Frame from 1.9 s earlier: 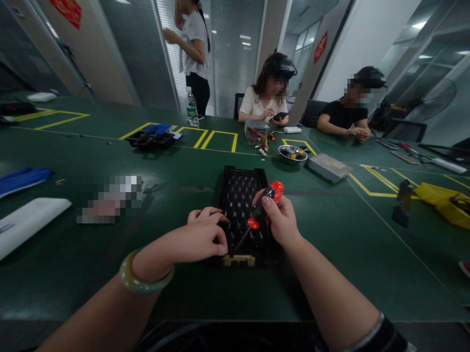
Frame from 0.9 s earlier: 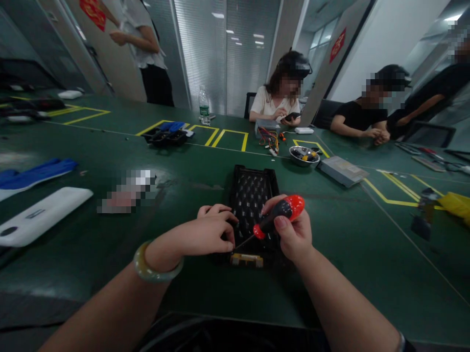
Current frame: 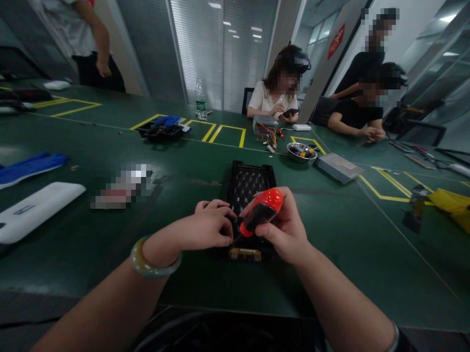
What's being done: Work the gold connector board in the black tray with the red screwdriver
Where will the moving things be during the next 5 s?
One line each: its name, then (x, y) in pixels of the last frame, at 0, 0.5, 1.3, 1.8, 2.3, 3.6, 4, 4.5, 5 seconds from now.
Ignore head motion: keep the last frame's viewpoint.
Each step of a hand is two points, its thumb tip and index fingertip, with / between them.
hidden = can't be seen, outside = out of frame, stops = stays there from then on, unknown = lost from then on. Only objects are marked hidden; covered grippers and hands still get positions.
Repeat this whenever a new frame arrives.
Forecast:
red and black screwdriver: (253, 220) (254, 213) (290, 180) (283, 182) (289, 182) (293, 188) stops
left hand: (231, 241)/(232, 241) (232, 241)/(230, 243) (233, 237)/(231, 242) (240, 219)/(242, 219) (251, 221)/(251, 215) (260, 243)/(258, 245) (260, 247)/(256, 247) (260, 246)/(257, 246) (261, 237)/(258, 241)
right hand: (253, 231)/(260, 199) (259, 221)/(255, 186) (293, 180)/(294, 162) (284, 181)/(286, 167) (299, 174)/(294, 168) (298, 180)/(295, 168) (297, 181)/(295, 168) (296, 181)/(293, 167) (298, 184)/(292, 167)

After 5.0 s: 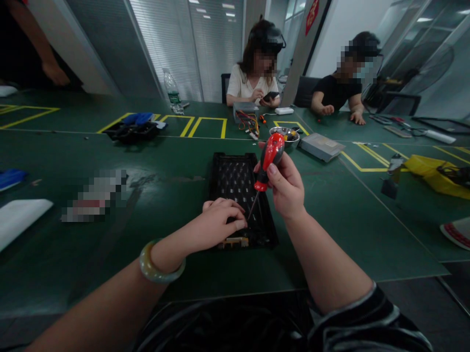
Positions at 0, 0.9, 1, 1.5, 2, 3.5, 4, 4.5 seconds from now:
red and black screwdriver: (264, 174) (248, 192) (247, 193) (250, 198) (248, 198) (278, 167) (263, 176) (256, 175)
left hand: (246, 224)/(244, 228) (241, 229)/(240, 233) (241, 229)/(240, 232) (241, 228)/(241, 231) (242, 229)/(241, 233) (243, 211)/(243, 209) (242, 212)/(244, 210) (251, 229)/(251, 234)
right hand: (268, 165)/(262, 149) (250, 193)/(239, 165) (250, 196)/(236, 168) (245, 215)/(242, 182) (246, 212)/(241, 182) (284, 153)/(281, 147) (258, 172)/(261, 157) (249, 181)/(249, 166)

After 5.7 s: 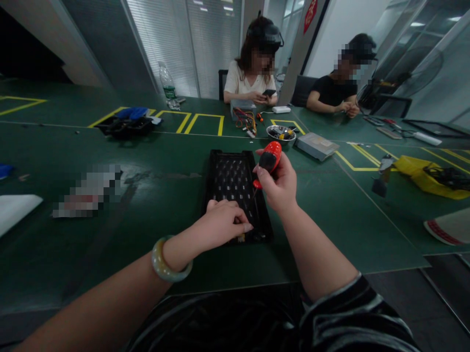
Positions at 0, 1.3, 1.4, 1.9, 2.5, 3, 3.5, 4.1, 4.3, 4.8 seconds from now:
red and black screwdriver: (263, 173) (261, 191) (261, 191) (260, 190) (253, 187) (249, 188) (250, 193) (253, 193) (261, 184) (258, 156)
left hand: (252, 226)/(246, 229) (248, 223)/(245, 228) (248, 223)/(245, 228) (246, 234)/(247, 231) (248, 233)/(245, 231) (248, 235)/(247, 232) (249, 234)/(246, 231) (250, 235)/(247, 231) (249, 236)/(247, 231) (240, 206)/(243, 198)
right hand: (258, 170)/(259, 154) (260, 191)/(254, 173) (259, 191)/(253, 173) (258, 191)/(253, 173) (254, 188)/(245, 163) (267, 177)/(236, 160) (264, 184)/(237, 172) (269, 178)/(242, 160) (281, 166)/(260, 147) (264, 159)/(272, 148)

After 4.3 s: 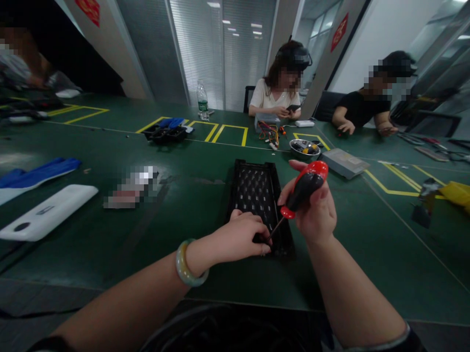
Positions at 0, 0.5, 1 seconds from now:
red and black screwdriver: (295, 201) (288, 172) (258, 197)
left hand: (271, 251)/(269, 246) (263, 219)/(266, 211) (240, 195)/(246, 188)
right hand: (319, 186)/(295, 165) (294, 176)/(302, 166) (270, 212)/(254, 203)

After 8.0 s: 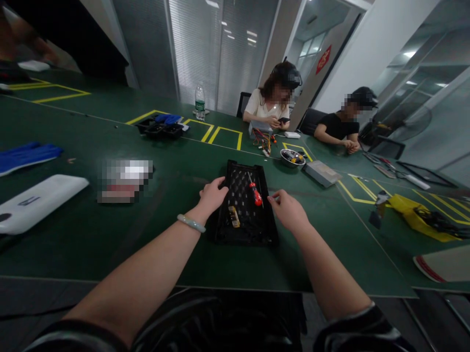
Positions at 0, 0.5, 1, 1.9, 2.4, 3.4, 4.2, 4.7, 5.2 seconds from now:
red and black screwdriver: (254, 189) (254, 189) (254, 189) (254, 189) (254, 189) (254, 189) (254, 189) (294, 187) (284, 207)
gold connector board: (234, 216) (233, 215) (239, 214) (238, 211) (276, 184) (243, 215) (246, 195) (239, 184) (242, 192)
left hand: (226, 187)/(225, 178) (227, 187)/(225, 176) (228, 187)/(225, 176) (228, 183)/(225, 176) (228, 183)/(225, 176) (233, 183)/(236, 178) (245, 196)/(246, 192) (239, 189)/(238, 181) (243, 192)/(242, 190)
right hand: (269, 198)/(272, 200) (236, 216)/(242, 217) (256, 202)/(258, 205) (245, 210)/(245, 211) (277, 183)/(279, 186) (252, 216)/(246, 215) (255, 205)/(256, 190) (320, 181)/(307, 181) (286, 189)/(277, 186)

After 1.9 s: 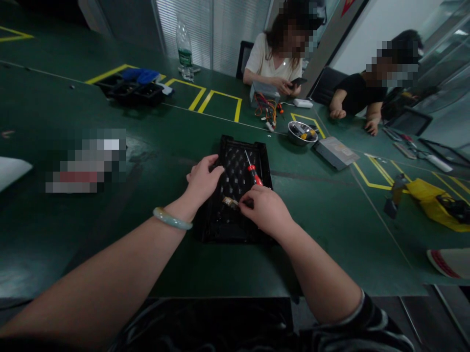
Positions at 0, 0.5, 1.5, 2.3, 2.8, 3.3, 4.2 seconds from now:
red and black screwdriver: (253, 173) (253, 173) (253, 173) (253, 174) (308, 177) (293, 206) (296, 192)
gold connector board: (232, 203) (283, 171) (237, 211) (242, 183) (233, 169) (236, 180) (241, 228)
left hand: (221, 166)/(217, 156) (220, 166)/(218, 157) (226, 168)/(230, 159) (241, 184)/(243, 179) (233, 176)/(233, 164) (238, 181)/(237, 176) (241, 224)/(240, 224)
right hand: (242, 202)/(242, 203) (284, 170)/(286, 172) (249, 213)/(241, 210) (254, 194)/(256, 176) (353, 171)/(329, 170) (300, 184)/(284, 175) (330, 171)/(312, 178)

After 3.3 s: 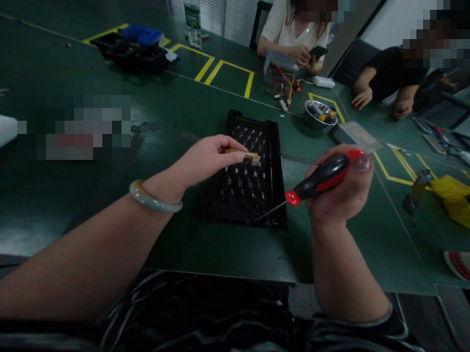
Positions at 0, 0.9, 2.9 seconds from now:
red and black screwdriver: (308, 188) (313, 173) (312, 174)
gold connector board: (244, 156) (245, 209) (237, 217)
left hand: (245, 157)/(244, 153) (245, 204)/(244, 205) (240, 189)/(241, 190)
right hand: (323, 159)/(301, 152) (364, 146)/(334, 158) (328, 154)/(334, 154)

